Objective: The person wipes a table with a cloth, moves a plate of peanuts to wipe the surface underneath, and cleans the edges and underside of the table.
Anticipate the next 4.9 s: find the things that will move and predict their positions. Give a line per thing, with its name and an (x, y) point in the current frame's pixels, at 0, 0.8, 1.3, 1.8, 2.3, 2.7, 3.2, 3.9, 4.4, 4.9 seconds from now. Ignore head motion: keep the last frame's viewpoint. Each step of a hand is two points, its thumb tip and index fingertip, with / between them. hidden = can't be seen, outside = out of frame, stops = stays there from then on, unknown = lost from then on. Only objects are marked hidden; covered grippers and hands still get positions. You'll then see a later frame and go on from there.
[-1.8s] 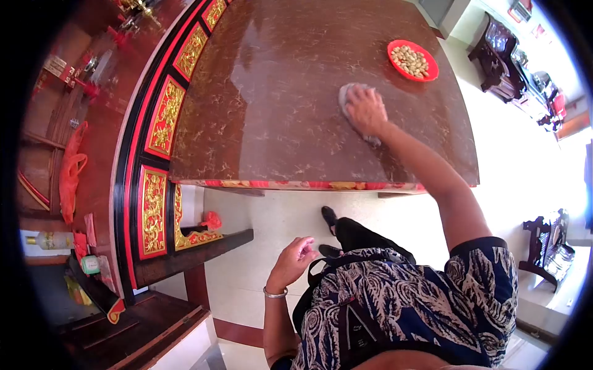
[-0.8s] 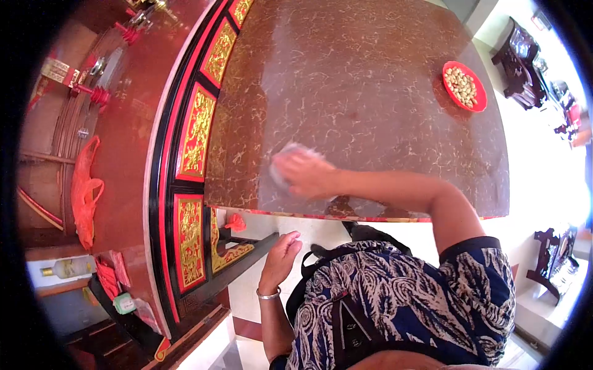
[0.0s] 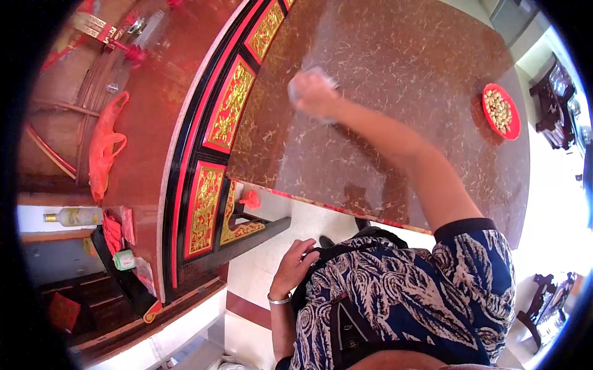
grey cloth: (311, 91) (363, 60) (290, 109) (323, 99) (291, 64) (268, 100) (246, 157) (248, 175) (248, 178) (392, 171)
left hand: (315, 254)/(314, 242) (313, 255)/(310, 244) (311, 254)/(308, 243) (310, 244)/(307, 232) (293, 268)/(289, 258) (293, 267)/(289, 257) (288, 272)/(286, 264) (298, 267)/(297, 254) (294, 275)/(292, 262) (304, 266)/(305, 252)
right hand: (301, 102)/(301, 87) (349, 57)/(355, 42) (282, 124)/(276, 106) (313, 104)/(309, 84) (276, 68)/(279, 53) (253, 108)/(252, 90) (234, 173)/(230, 153) (241, 184)/(229, 166) (245, 186)/(232, 175) (387, 167)/(399, 147)

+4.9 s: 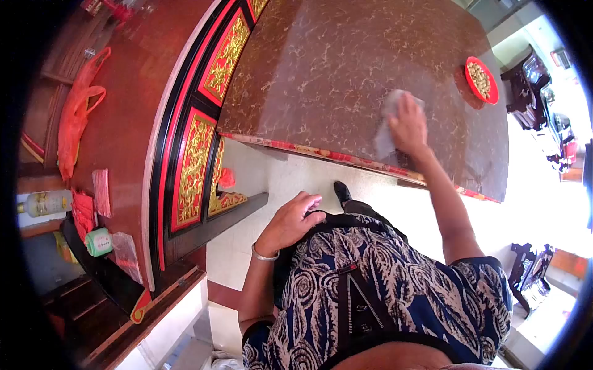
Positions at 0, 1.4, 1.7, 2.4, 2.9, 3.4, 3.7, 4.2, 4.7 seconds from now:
grey cloth: (395, 120) (441, 103) (399, 136) (339, 25) (390, 135) (485, 168) (401, 116) (415, 83) (468, 133)
left hand: (322, 216)/(319, 201) (353, 208)/(349, 190) (353, 207)/(350, 190) (356, 207)/(349, 193) (364, 188)/(361, 172) (315, 113)/(301, 102) stops
right hand: (390, 116)/(400, 98) (429, 93)/(444, 84) (385, 146)/(391, 118) (321, 25)/(328, 12) (375, 151)/(376, 124) (475, 154)/(486, 150) (374, 115)/(386, 96) (397, 76)/(407, 61) (450, 127)/(463, 112)

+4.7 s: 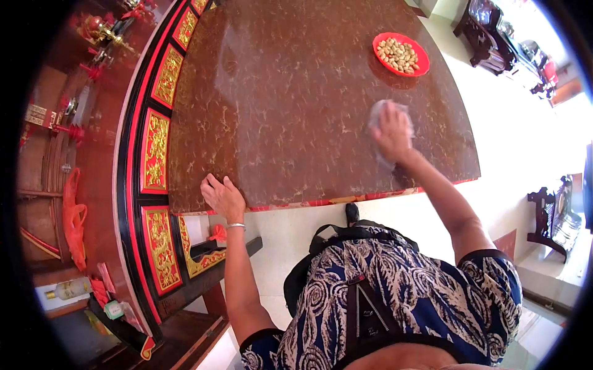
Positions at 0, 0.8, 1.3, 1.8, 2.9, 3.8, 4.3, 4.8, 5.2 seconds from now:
grey cloth: (389, 128) (293, 72) (400, 125) (416, 140) (416, 140) (335, 71) (447, 86) (360, 107) (448, 105)
right hand: (371, 128)/(381, 105) (277, 77)/(285, 57) (386, 121)/(396, 100) (425, 70)/(425, 73) (304, 137)/(305, 132) (319, 82)/(320, 67) (428, 74)/(442, 70) (349, 125)/(349, 102) (427, 96)/(442, 86)

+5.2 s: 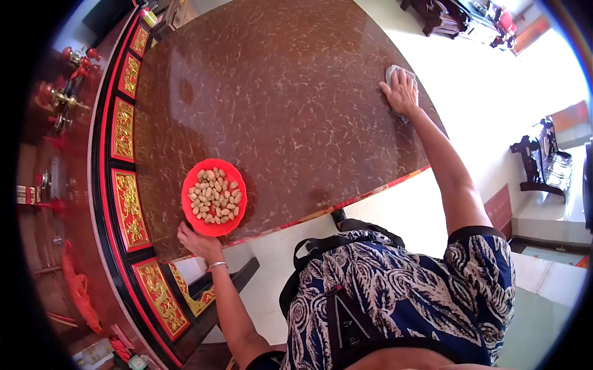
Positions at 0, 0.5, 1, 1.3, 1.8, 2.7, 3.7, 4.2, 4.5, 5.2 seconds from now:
grey cloth: (401, 89) (342, 79) (378, 42) (345, 72) (358, 178) (395, 49) (431, 129) (364, 15) outside (373, 80)
left hand: (201, 224)/(184, 221) (202, 223)/(184, 220) (207, 220)/(183, 218) (204, 222)/(184, 219) (234, 264)/(227, 267) (360, 274)/(360, 281) (418, 259)/(417, 260) (430, 229)/(435, 226) (448, 213)/(453, 207) (435, 214)/(432, 214)
right hand: (377, 85)/(392, 70) (326, 88)/(332, 67) (358, 36)/(370, 28) (324, 82)/(328, 62) (346, 206)/(344, 175) (387, 57)/(380, 41) (440, 149)/(425, 135) (359, 24)/(349, 16) (327, 1)/outside (394, 92)/(374, 83)

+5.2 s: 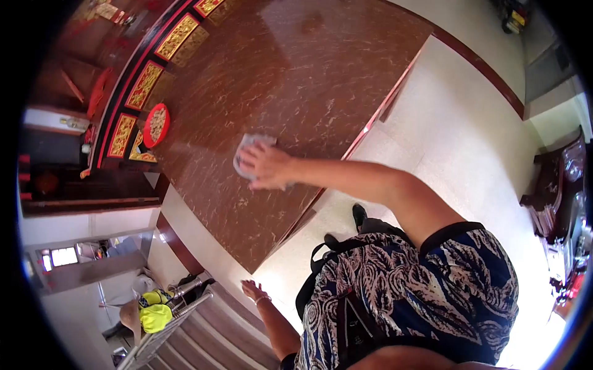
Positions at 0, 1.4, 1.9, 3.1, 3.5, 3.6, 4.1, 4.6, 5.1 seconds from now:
grey cloth: (256, 157) (266, 186) (280, 189) (376, 83) (258, 233) (250, 237) (209, 202) (225, 221) (226, 234)
left hand: (240, 280)/(245, 280) (255, 208)/(256, 202) (233, 236)/(219, 236) (230, 242)/(222, 242) (226, 244)/(222, 243) (224, 248)/(223, 243) (243, 273)/(244, 272) (249, 289)/(250, 286) (244, 303)/(245, 298)
right hand: (251, 184)/(243, 160) (256, 158)/(253, 157) (271, 196)/(263, 181) (366, 90)/(366, 74) (266, 258)/(245, 244) (260, 260)/(239, 247) (206, 215)/(196, 199) (225, 235)/(212, 220) (229, 244)/(214, 230)

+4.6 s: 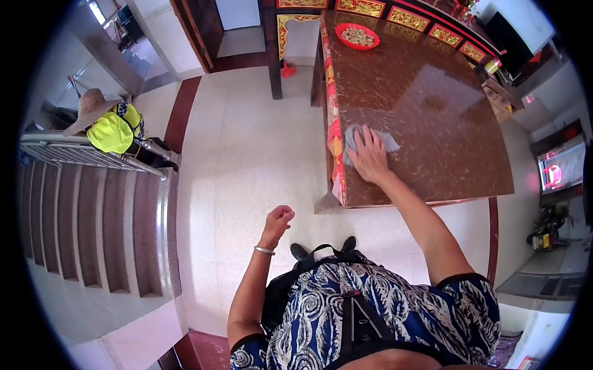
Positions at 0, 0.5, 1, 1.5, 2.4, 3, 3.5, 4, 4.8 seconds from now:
grey cloth: (369, 145) (360, 153) (348, 82) (343, 53) (350, 97) (342, 44) (333, 26) (336, 9) (372, 19)
red plate of peanuts: (357, 36) (357, 36) (357, 36) (357, 36) (357, 36) (358, 34) (357, 16) (308, 2) (302, 6)
left hand: (291, 213)/(292, 212) (257, 220)/(259, 217) (225, 187)/(227, 187) (234, 124)/(236, 125) (286, 31)/(287, 33) (345, 22)/(342, 26) (340, 6)/(342, 10) outside outside/(293, 3)
right hand: (350, 152)/(358, 132) (344, 162)/(352, 139) (332, 86)/(342, 72) (328, 54)/(338, 45) (338, 100)/(356, 89) (327, 48)/(338, 39) (326, 30)/(332, 23) (323, 9)/(328, 7) (362, 16)/(370, 16)

